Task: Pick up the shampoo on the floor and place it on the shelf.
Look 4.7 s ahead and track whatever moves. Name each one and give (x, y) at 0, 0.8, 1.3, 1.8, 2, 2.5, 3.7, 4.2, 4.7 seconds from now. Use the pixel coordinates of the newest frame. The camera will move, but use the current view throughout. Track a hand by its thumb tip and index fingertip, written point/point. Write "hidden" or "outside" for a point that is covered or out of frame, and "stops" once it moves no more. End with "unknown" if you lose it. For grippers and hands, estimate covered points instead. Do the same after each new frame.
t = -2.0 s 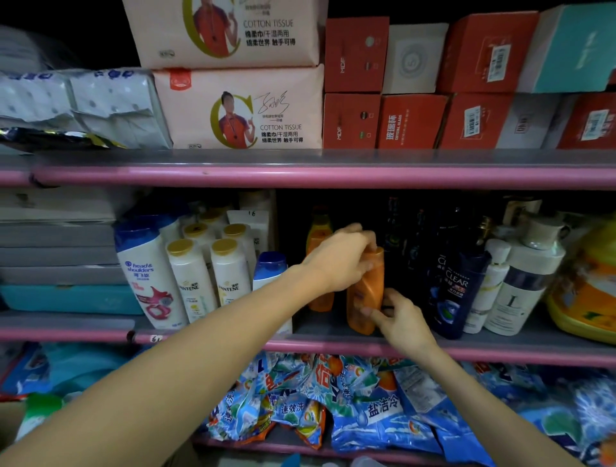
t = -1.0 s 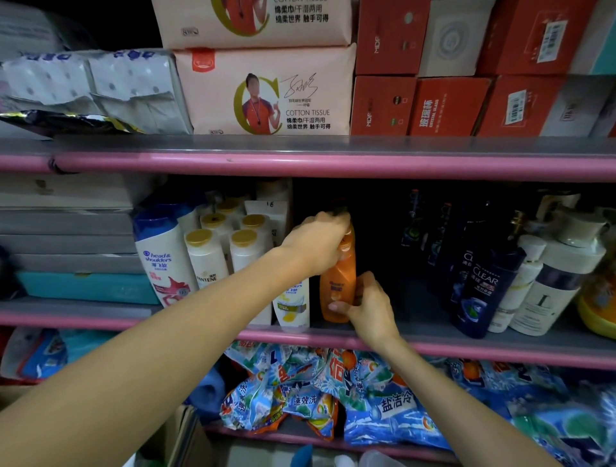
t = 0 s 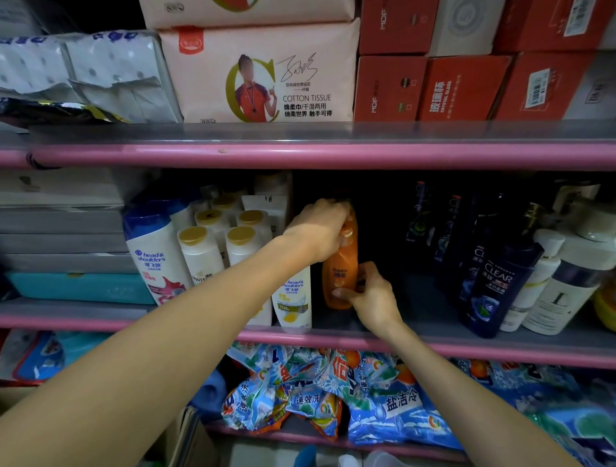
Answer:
green shampoo bottle: hidden hidden hidden hidden hidden hidden outside outside (364, 458)
left hand: (343, 239)/(345, 213) (347, 242)/(344, 216) (323, 216)/(350, 201) (322, 224)/(347, 208) (323, 223)/(348, 206) (332, 213)/(352, 198) outside outside outside/(352, 446)
right hand: (333, 290)/(353, 272) (333, 292)/(347, 275) (364, 270)/(367, 252) (355, 268)/(350, 258) (356, 269)/(350, 257) (369, 273)/(369, 264) outside outside (361, 445)/(377, 444)

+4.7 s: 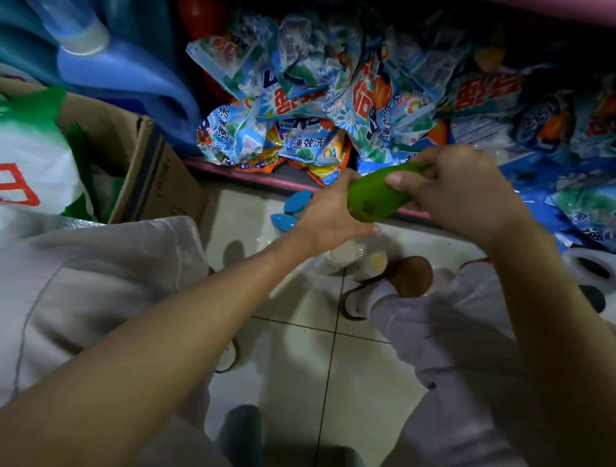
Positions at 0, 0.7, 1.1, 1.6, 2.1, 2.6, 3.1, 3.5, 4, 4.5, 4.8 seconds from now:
green shampoo bottle: (380, 193) (303, 217) (296, 205) hidden hidden hidden hidden outside outside stops
white Pantene bottle with gold cap: (371, 266) (368, 267) (419, 226) hidden hidden hidden hidden hidden hidden hidden hidden
left hand: (380, 229)/(363, 185) (326, 223)/(311, 212) (327, 204)/(317, 192) unknown
right hand: (388, 170)/(405, 176) (372, 253)/(382, 244) (439, 196)/(445, 183) unknown

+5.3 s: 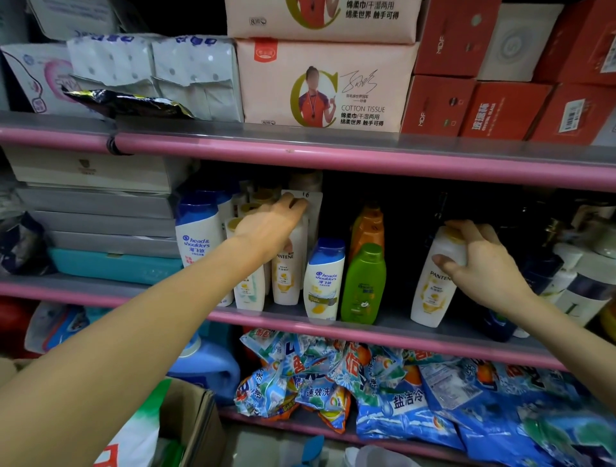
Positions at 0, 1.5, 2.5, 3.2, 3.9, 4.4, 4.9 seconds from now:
white Pantene bottle with gold cap: (438, 278) (287, 270) (289, 274) (291, 272) (294, 272) (290, 268) (282, 257)
white Pantene bottle with gold cap: (287, 267) (286, 207) (286, 207) (290, 214) (292, 214) (287, 217) (287, 217)
left hand: (282, 242)/(300, 201) (274, 201)/(286, 198) (281, 242)/(285, 223) (282, 238)/(285, 216) (283, 237)/(286, 214) (280, 235)/(286, 222) (303, 388)/(306, 385)
right hand: (436, 258)/(447, 223) (268, 250)/(283, 226) (278, 246)/(285, 221) (288, 220)/(273, 204) (286, 219)/(273, 206) (311, 216)/(297, 196) (332, 381)/(328, 359)

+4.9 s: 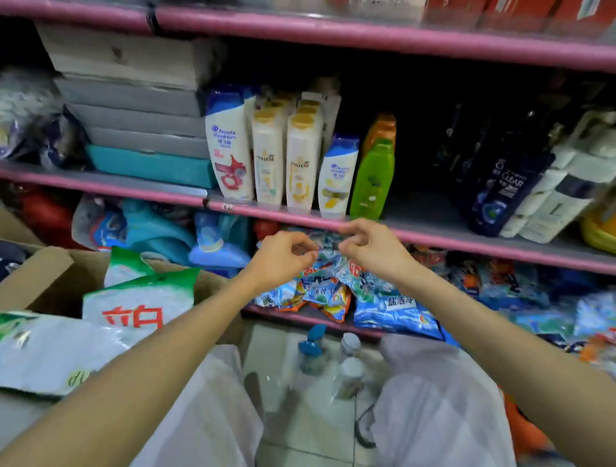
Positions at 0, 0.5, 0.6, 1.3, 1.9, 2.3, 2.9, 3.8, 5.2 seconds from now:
white Clear bottle with green label: (349, 376) (349, 376) (347, 371) (324, 365) (304, 366) (309, 365) (340, 327) (347, 290) (428, 160)
white Clear bottle with pink label: (349, 346) (349, 346) (349, 346) (347, 346) (344, 347) (344, 360) (338, 330) (321, 242) (364, 219)
left hand: (316, 254)/(319, 253) (332, 377)/(327, 361) (336, 384)/(330, 365) (337, 387)/(323, 360) (321, 368)/(311, 364) (328, 367)/(318, 363) (360, 330)/(360, 309) (376, 289)/(368, 268) (377, 230)/(372, 207)
right hand: (341, 246)/(338, 233) (355, 371)/(353, 346) (353, 380)/(348, 353) (325, 353)/(327, 335) (344, 345)/(355, 332) (348, 349)/(357, 345) (349, 270)/(343, 269) (376, 212)/(346, 231) (404, 186)/(423, 167)

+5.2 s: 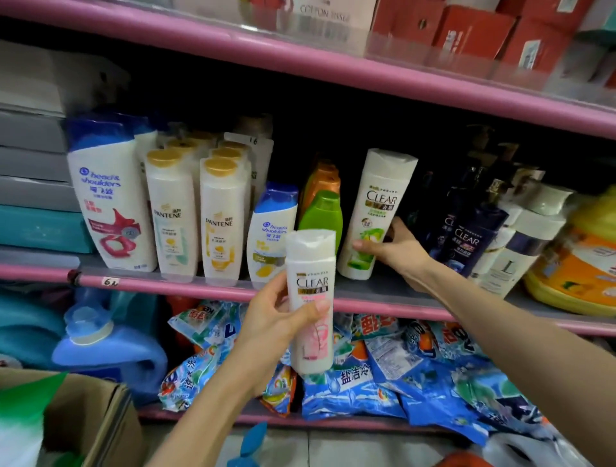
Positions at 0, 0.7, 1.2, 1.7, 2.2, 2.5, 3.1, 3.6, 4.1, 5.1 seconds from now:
white Clear bottle with green label: (376, 215) (370, 203) (378, 190) (388, 172) (382, 171) (378, 170) (379, 172) (377, 171) (376, 171) (387, 171)
white Clear bottle with pink label: (311, 301) (329, 290) (384, 217) (365, 244) (370, 247) (371, 246) (372, 246) (373, 244) (374, 246) (379, 242)
left hand: (329, 315)/(320, 278) (345, 298)/(333, 266) (408, 225)/(386, 191) (384, 204)/(389, 176) (383, 213)/(389, 190) (385, 212)/(391, 192) (383, 217)/(392, 189) (383, 214)/(392, 187) (382, 216)/(394, 190) (326, 317)/(345, 313)
right hand: (353, 244)/(370, 221) (348, 237)/(357, 220) (371, 291)/(364, 246) (350, 279)/(352, 252) (358, 256)/(370, 231) (350, 252)/(347, 240) (351, 269)/(350, 242) (350, 268)/(349, 242) (350, 270)/(348, 245) (372, 320)/(369, 300)

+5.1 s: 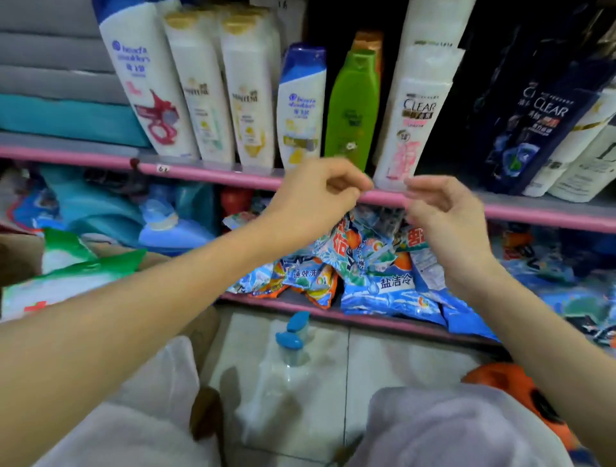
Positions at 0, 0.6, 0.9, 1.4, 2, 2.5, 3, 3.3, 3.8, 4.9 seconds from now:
teal L'Oreal shampoo bottle: (290, 349) (290, 339) (297, 341) (276, 347) (331, 234) (447, 86) (452, 75) (487, 47) (553, 74) (494, 113)
teal L'Oreal shampoo bottle: (298, 325) (298, 320) (300, 326) (314, 329) (463, 204) (494, 114) (473, 123) (461, 120) hidden (511, 34)
left hand: (354, 194)/(374, 189) (284, 346)/(292, 326) (294, 342)/(300, 328) (272, 342)/(275, 326) (347, 193)/(341, 167) (462, 22)/outside (457, 27)/(466, 1) outside outside (486, 83)/(540, 20)
right hand: (407, 204)/(406, 182) (312, 330)/(299, 309) (305, 330)/(294, 312) (315, 318)/(319, 310) (495, 156)/(488, 144) (519, 56)/(515, 36) (429, 155)/(473, 138) (432, 160)/(460, 136) (475, 184)/(475, 142) (431, 165)/(466, 143)

